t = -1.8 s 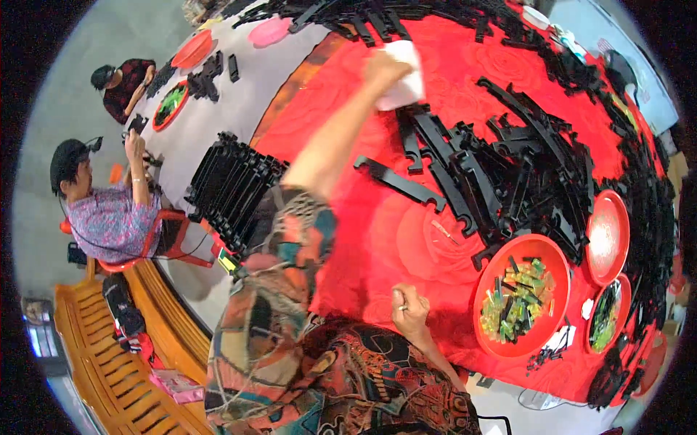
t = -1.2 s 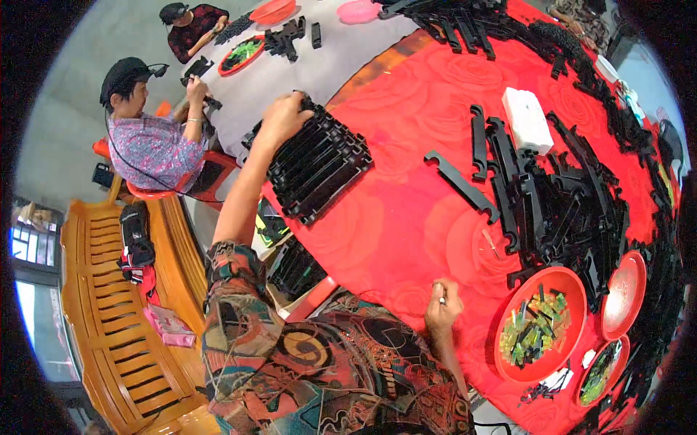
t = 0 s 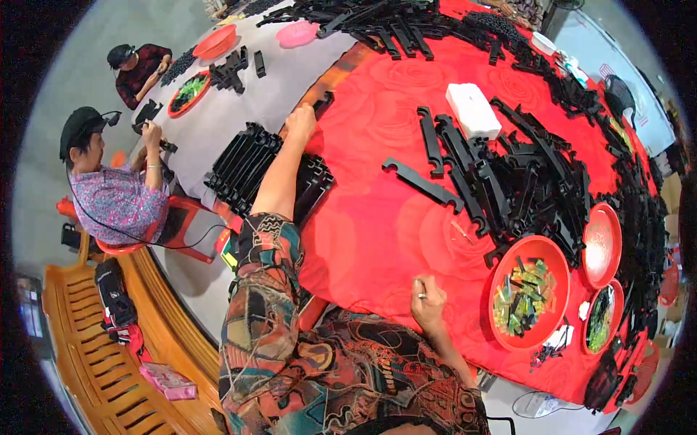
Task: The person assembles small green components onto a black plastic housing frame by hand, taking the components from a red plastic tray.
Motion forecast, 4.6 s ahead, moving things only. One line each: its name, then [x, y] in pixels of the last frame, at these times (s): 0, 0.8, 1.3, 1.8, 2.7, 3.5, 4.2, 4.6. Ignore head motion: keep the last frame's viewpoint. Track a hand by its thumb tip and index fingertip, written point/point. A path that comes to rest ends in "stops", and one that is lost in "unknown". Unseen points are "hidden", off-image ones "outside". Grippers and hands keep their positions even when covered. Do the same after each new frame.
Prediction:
black plastic housing frame: [421, 184] [421, 184] [428, 193] [448, 286] hidden [441, 288] [433, 293] [432, 292]
small thin metal tool: [421, 295] [416, 293] [446, 326] [521, 288] [527, 279] [512, 282] [449, 297] [449, 298]
left hand: [309, 114]/[304, 110] [385, 139]/[384, 128] [402, 186]/[406, 175] [425, 275]/[423, 268] unknown
right hand: [416, 281]/[417, 281] [412, 280]/[415, 279] [444, 308]/[445, 305] [520, 289]/[521, 284] [525, 278]/[529, 275] [505, 292]/[511, 291] [443, 290]/[448, 291] [441, 289]/[447, 291]

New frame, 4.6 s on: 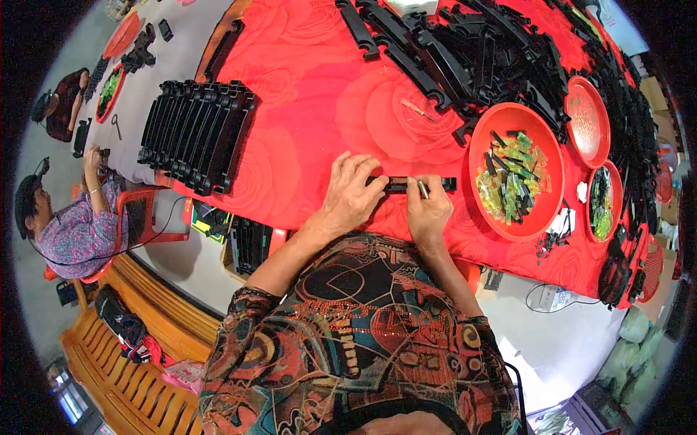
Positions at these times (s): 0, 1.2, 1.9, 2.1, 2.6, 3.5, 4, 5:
small thin metal tool: [424, 189] [441, 195] [425, 187] [423, 188] [401, 197] [394, 200] [398, 202] [404, 218]
left hand: [379, 193]/[383, 179] [386, 203]/[381, 180] [390, 210]/[385, 189] [393, 208]/[387, 197] [386, 193]/[379, 189] [385, 184]/[381, 178] [388, 184]/[383, 176] [380, 206]/[380, 193]
right hand: [411, 181]/[419, 182] [427, 186]/[430, 190] [412, 183]/[419, 187] [411, 185]/[416, 186] [401, 197]/[405, 186] [396, 202]/[401, 187] [397, 204]/[402, 188] [403, 211]/[401, 197]

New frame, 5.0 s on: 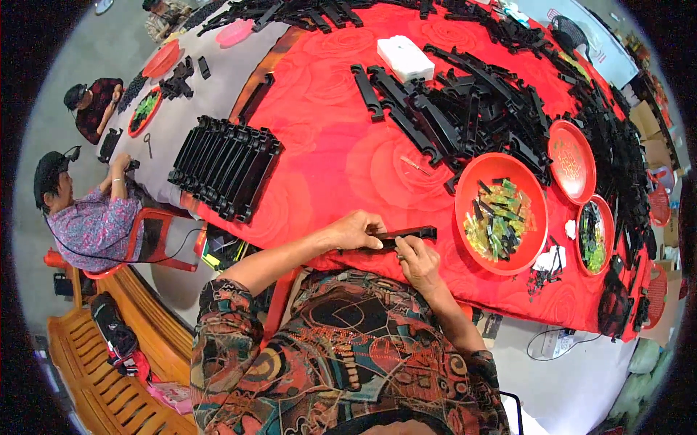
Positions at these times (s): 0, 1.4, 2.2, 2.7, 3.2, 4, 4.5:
black plastic housing frame: [390, 236] [388, 231] [385, 233] [385, 235] [383, 237] [381, 235] [392, 219]
small thin metal tool: [401, 259] [392, 248] [394, 230] [392, 231] [390, 231] [379, 235] [484, 184]
left hand: [379, 248]/[380, 237] [372, 231]/[374, 226] [371, 245]/[376, 233] [374, 245]/[377, 236] [373, 246]/[377, 237] [370, 243]/[371, 237] [374, 232]/[377, 221]
right hand: [400, 253]/[398, 239] [396, 245]/[394, 235] [417, 201]/[401, 196] unknown

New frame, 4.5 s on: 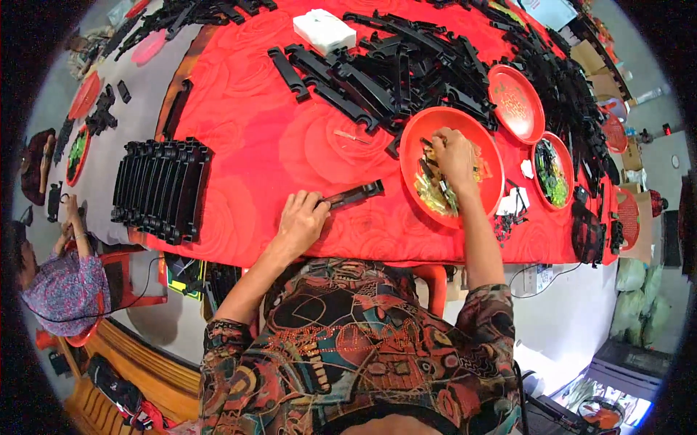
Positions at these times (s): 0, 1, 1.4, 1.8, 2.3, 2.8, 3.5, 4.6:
black plastic housing frame: [340, 199] [330, 204] [330, 204] [330, 204] [326, 207] [327, 208] [334, 206] [333, 202]
small thin metal tool: [428, 142] [372, 240] [378, 245] [380, 204] [360, 193] [361, 193] hidden hidden
small dark strip component: hidden [349, 238] [347, 237] [334, 213] [328, 203] [330, 204] hidden hidden
left hand: [325, 217]/[325, 205] [337, 242]/[332, 244] [333, 234]/[336, 248] [312, 223]/[304, 221] [312, 221]/[313, 209] [313, 222]/[324, 206] stops
right hand: [435, 137]/[438, 136] [353, 241]/[354, 227] [353, 239]/[354, 229] [354, 209]/[359, 207] [343, 196]/[353, 199] [344, 197]/[356, 200] [346, 197]/[359, 199] [346, 193]/[356, 194]

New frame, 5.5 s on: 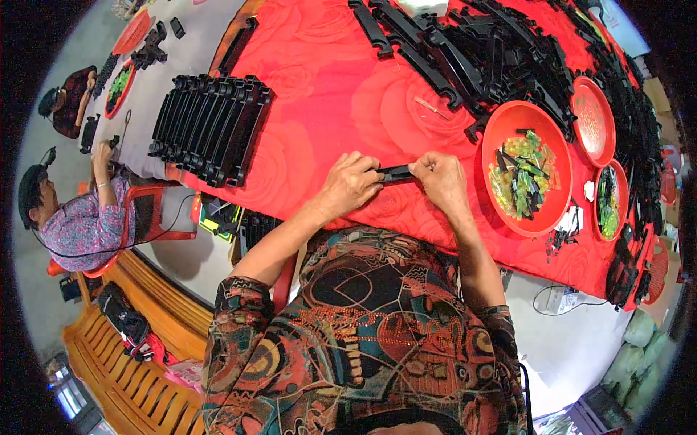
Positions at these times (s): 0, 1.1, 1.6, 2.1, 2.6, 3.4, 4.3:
small thin metal tool: [429, 166] hidden hidden [446, 191] [426, 173] stops
left hand: [378, 189]/[379, 180] [378, 192]/[391, 174] [382, 190]/[394, 178] [383, 187]/[393, 173] [390, 186]/[392, 179] [392, 187]/[405, 174] [388, 187]/[404, 174]
right hand: [411, 166]/[421, 171] [411, 170]/[420, 170] [412, 168]/[423, 172] [470, 175]/[463, 159] [452, 148]/[442, 139] [448, 147]/[438, 143] [450, 145]/[439, 144]

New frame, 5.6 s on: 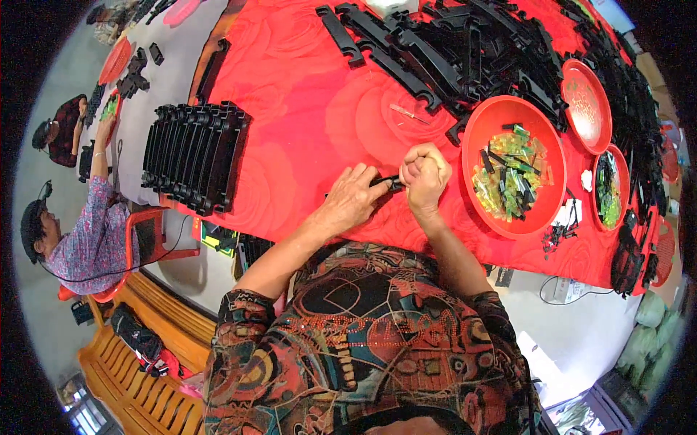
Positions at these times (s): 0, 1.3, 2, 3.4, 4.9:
black plastic housing frame: [383, 186] [381, 190] [248, 56] [222, 65] [222, 65]
black plastic housing frame: hidden hidden hidden [430, 58] [397, 179]
small thin metal tool: [402, 184] [419, 199] [409, 209] [410, 231] [486, 151]
left hand: [370, 199]/[388, 183] [374, 194]/[379, 181] [260, 67]/[249, 64] [408, 57]/[427, 44] [366, 190]/[366, 164]
right hand: [420, 156]/[409, 159] [437, 172]/[427, 168] [421, 195]/[413, 192] [395, 212]/[391, 210] [483, 168]/[484, 165]

